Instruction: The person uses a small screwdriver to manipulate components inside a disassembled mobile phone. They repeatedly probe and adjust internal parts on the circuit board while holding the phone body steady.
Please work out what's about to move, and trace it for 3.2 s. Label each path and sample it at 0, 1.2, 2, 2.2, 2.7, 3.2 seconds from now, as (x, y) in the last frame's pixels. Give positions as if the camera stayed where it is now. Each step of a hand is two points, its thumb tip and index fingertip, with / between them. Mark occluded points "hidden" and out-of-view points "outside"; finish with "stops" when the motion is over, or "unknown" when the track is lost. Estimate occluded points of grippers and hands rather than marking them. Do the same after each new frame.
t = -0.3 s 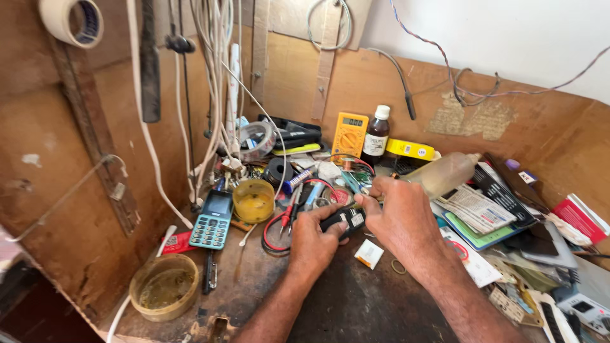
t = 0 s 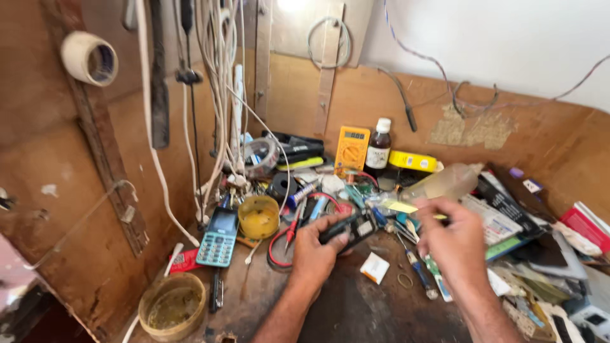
black disassembled mobile phone: (349, 231) (357, 233) (336, 241) (341, 235) (339, 211) (350, 223)
small yellow-green screwdriver: (404, 208) (407, 239) (423, 234) stops
left hand: (347, 236)/(349, 217) (355, 238)/(348, 213) (338, 216)/(339, 211) (350, 225)/(338, 197) (349, 201)/(349, 189) (335, 205)/(358, 206)
right hand: (413, 206)/(411, 208) (400, 245)/(403, 239) (458, 226)/(459, 225) (443, 225)/(446, 227) (416, 225)/(421, 231) (402, 229)/(410, 233)

